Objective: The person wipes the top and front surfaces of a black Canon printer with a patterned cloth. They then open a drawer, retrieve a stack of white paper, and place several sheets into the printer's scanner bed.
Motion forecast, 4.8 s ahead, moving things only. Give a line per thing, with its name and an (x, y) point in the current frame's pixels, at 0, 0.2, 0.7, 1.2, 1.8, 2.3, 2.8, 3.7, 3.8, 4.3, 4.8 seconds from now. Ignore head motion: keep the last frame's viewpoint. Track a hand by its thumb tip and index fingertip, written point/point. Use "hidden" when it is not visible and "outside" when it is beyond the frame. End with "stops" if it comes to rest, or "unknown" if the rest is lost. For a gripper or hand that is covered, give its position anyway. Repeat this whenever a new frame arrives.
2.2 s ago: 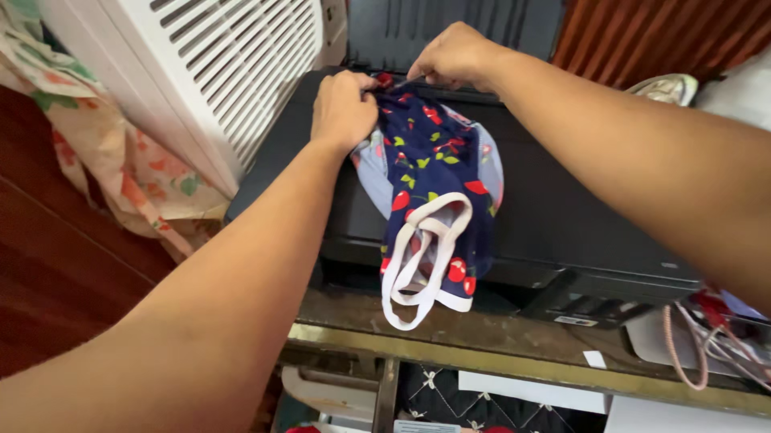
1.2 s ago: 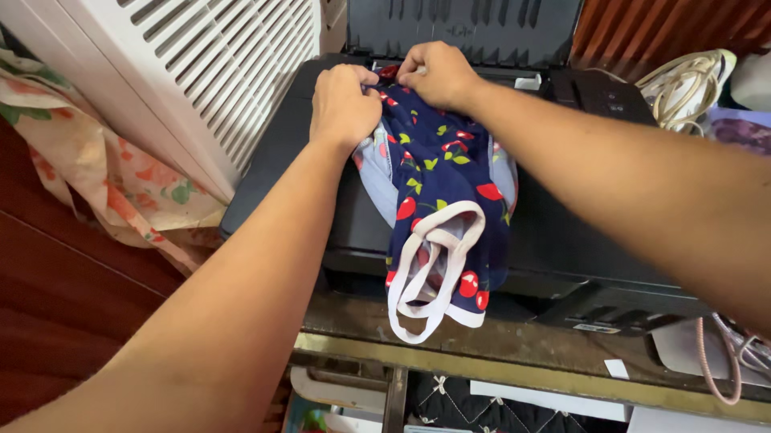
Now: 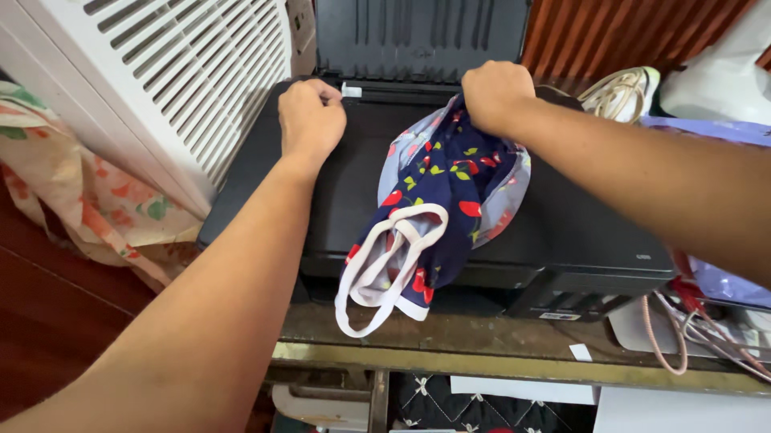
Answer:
navy cherry-print cloth with white straps: (443, 198) (442, 194) (440, 194) (427, 199) (417, 199) (420, 187) (432, 195) (435, 208) (439, 207) (450, 210) (456, 209)
small thin metal tool: hidden hidden hidden hidden hidden (548, 74) (585, 87) (562, 69) (547, 72) (483, 94) (480, 89)
left hand: (331, 98)/(337, 95) (324, 98)/(331, 95) (323, 103)/(331, 100) (324, 101)/(333, 98) (331, 101)/(339, 100) (364, 70)/(382, 62) (463, 116)/(471, 107) (472, 131)/(465, 113) (490, 135)/(468, 113) (504, 148)/(472, 121) (504, 148)/(469, 123)
right hand: (483, 106)/(481, 99) (476, 108)/(477, 95) (485, 113)/(484, 110) (418, 102)/(422, 92) (372, 99)/(376, 99) (550, 64)/(543, 65) (583, 81)/(579, 79) (567, 72)/(567, 69) (551, 70)/(558, 68) (487, 89)/(487, 78) (480, 111)/(478, 104)

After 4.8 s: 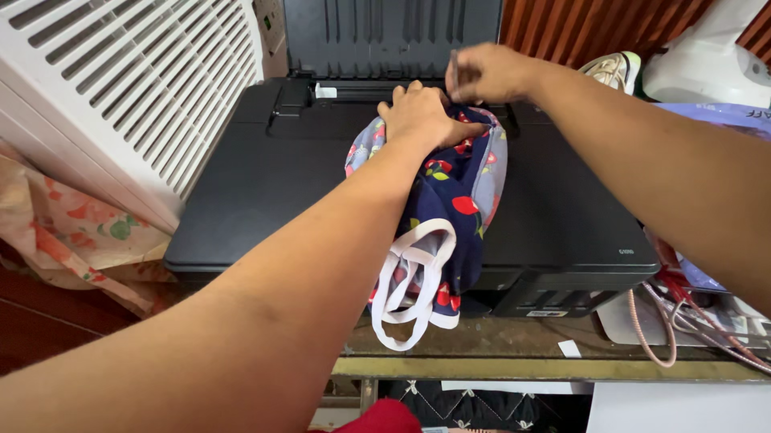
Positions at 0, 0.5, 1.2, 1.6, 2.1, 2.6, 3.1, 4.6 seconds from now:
navy cherry-print cloth with white straps: (438, 204) (439, 205) (438, 203) (440, 203) (439, 204) (408, 199) (394, 201) (396, 195)
small thin metal tool: (454, 72) (460, 73) (462, 72) (449, 75) (459, 90) (365, 75) (344, 69) (490, 34)
left hand: (483, 136)/(444, 110) (487, 138)/(444, 113) (486, 133)/(439, 105) (483, 135)/(442, 110) (478, 126)/(431, 103) (395, 115)/(345, 89) (373, 122)/(326, 105) (379, 105)/(363, 102)
right hand: (455, 96)/(453, 88) (464, 101)/(459, 95) (459, 99)/(457, 90) (458, 103)/(452, 93) (462, 95)/(460, 89) (375, 72)/(369, 70) (346, 79)/(347, 73) (472, 43)/(472, 38)

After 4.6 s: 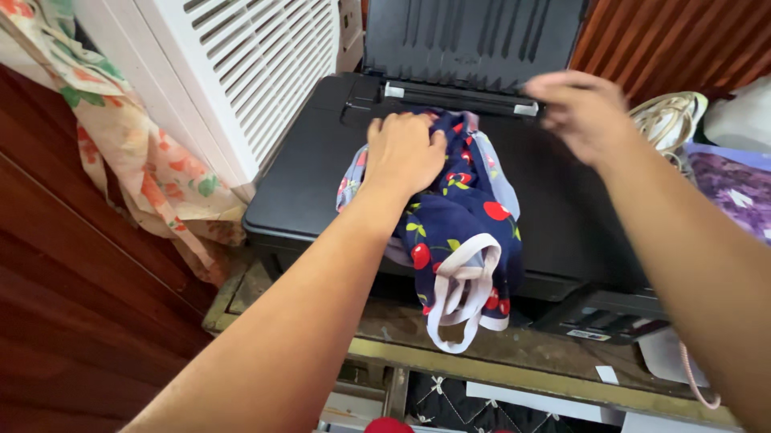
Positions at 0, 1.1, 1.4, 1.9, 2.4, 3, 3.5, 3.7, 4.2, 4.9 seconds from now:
navy cherry-print cloth with white straps: (446, 214) (460, 204) (480, 208) (488, 205) (508, 213) (376, 263) (332, 213) (301, 184) (320, 170) (515, 227)
small thin metal tool: (554, 88) (682, 147) (679, 143) (672, 135) (702, 121) hidden hidden hidden hidden hidden
left hand: (444, 134)/(430, 129) (478, 129)/(448, 124) (522, 140)/(509, 128) (533, 143)/(524, 118) (525, 141)/(472, 105) (383, 199)/(327, 155) (373, 142)/(326, 109) (359, 117)/(329, 85) (374, 105)/(351, 91) (568, 205)/(531, 154)
right hand: (537, 93)/(537, 89) (649, 139)/(656, 139) (645, 138)/(651, 135) (637, 134)/(643, 131) (681, 116)/(698, 112) (689, 165)/(680, 165) (652, 193)/(667, 201) (625, 190)/(657, 189) (630, 182)/(655, 187) (637, 173)/(647, 193)

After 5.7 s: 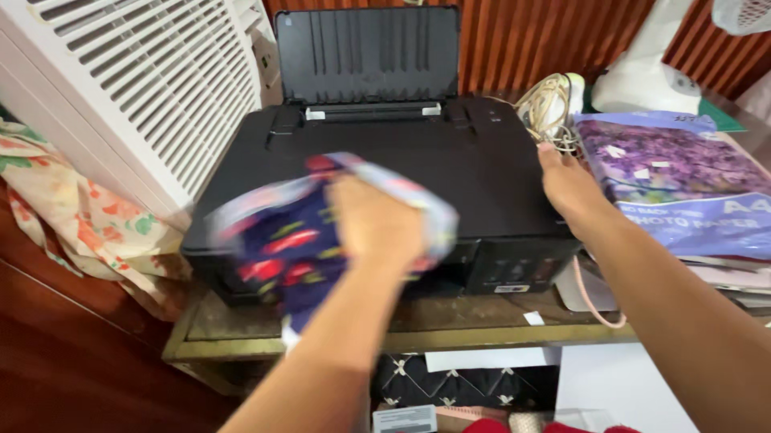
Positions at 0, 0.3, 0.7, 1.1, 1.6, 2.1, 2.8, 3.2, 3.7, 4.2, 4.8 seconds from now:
navy cherry-print cloth with white straps: (325, 235) (499, 248) (385, 275) (332, 272) (323, 272) (323, 268) (326, 266) (320, 268) (373, 248) (442, 233) (364, 230)
left hand: (405, 208)/(365, 183) (549, 221)/(509, 177) (390, 227)/(351, 190) (315, 206)/(299, 187) (314, 206)/(295, 185) (313, 205)/(291, 181) (313, 202)/(293, 178) (318, 201)/(297, 178) (403, 195)/(354, 169) (528, 211)/(532, 180) (404, 192)/(380, 184)
right hand: (550, 147)/(555, 157) (554, 153)/(564, 168) (588, 180)/(591, 194) (441, 194)/(421, 184) (400, 191)/(381, 183) (393, 188)/(381, 186) (395, 183)/(385, 179) (406, 166)/(401, 166) (451, 144)/(449, 138) (534, 161)/(541, 153) (539, 198)/(543, 190)

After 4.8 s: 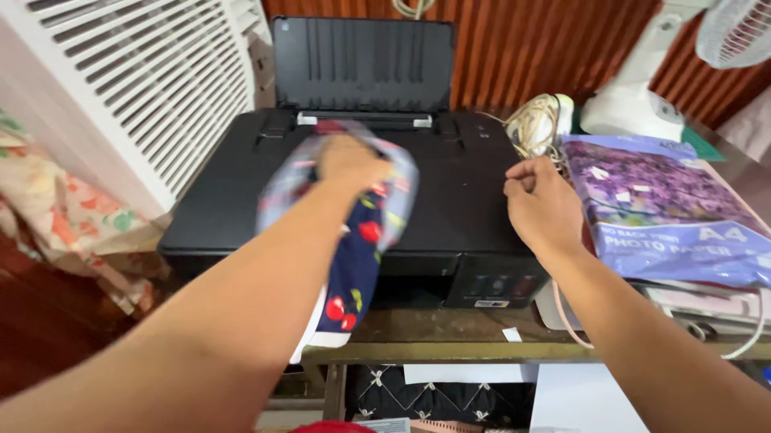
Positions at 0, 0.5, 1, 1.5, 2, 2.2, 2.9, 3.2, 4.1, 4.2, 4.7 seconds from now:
navy cherry-print cloth with white straps: (347, 223) (349, 225) (366, 229) (457, 237) (459, 229) (457, 223) (488, 204) (438, 226) (426, 242) (424, 240) (429, 249)
left hand: (386, 185)/(363, 177) (383, 159)/(337, 152) (407, 175)/(359, 158) (509, 193)/(481, 151) (502, 176)/(471, 141) (507, 180)/(470, 129) (500, 132)/(455, 110) (470, 179)/(451, 139) (473, 203)/(449, 157) stops
right hand: (514, 189)/(518, 181) (523, 182)/(527, 173) (541, 175)/(545, 168) (553, 174)/(556, 166) (532, 169)/(538, 161) (528, 168)/(537, 159) (603, 189)/(619, 179) (624, 238)/(612, 241) (748, 315)/(733, 309) (717, 322)/(708, 328) (660, 283)/(651, 283)

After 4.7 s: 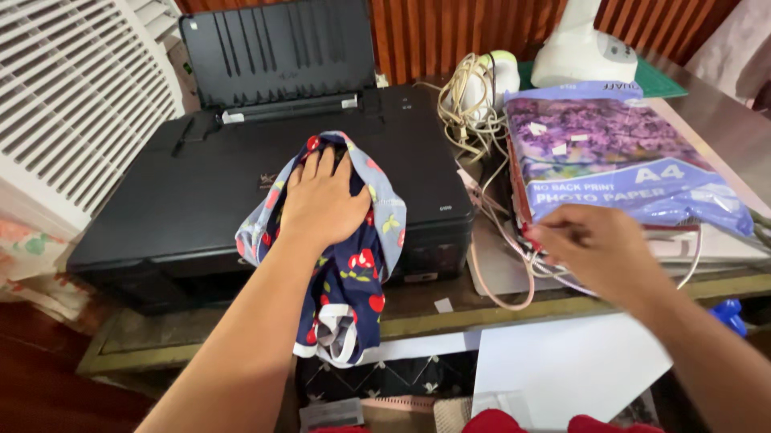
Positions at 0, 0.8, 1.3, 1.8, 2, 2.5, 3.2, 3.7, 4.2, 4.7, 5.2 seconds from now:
navy cherry-print cloth with white straps: (331, 238) (346, 232) (374, 215) (386, 219) (383, 216) (384, 213) (394, 201) (390, 206) (386, 203) (394, 203) (390, 211)
left hand: (367, 189)/(342, 150) (383, 190)/(366, 155) (354, 189)/(341, 176) (360, 192)/(346, 177) (360, 194)/(345, 175) (359, 194)/(344, 176) (351, 194)/(341, 178) (337, 192)/(334, 190) (335, 195)/(333, 193) (340, 193)/(332, 197) (343, 182)/(309, 205)
right hand: (532, 232)/(532, 232) (368, 138)/(381, 137) (354, 116)/(365, 111) (359, 114)/(374, 117) (354, 111)/(367, 113) (356, 114)/(362, 115) (355, 109)/(370, 110) (357, 108)/(385, 100) (349, 107)/(371, 101) (363, 117)/(384, 102) (390, 122)/(372, 119)

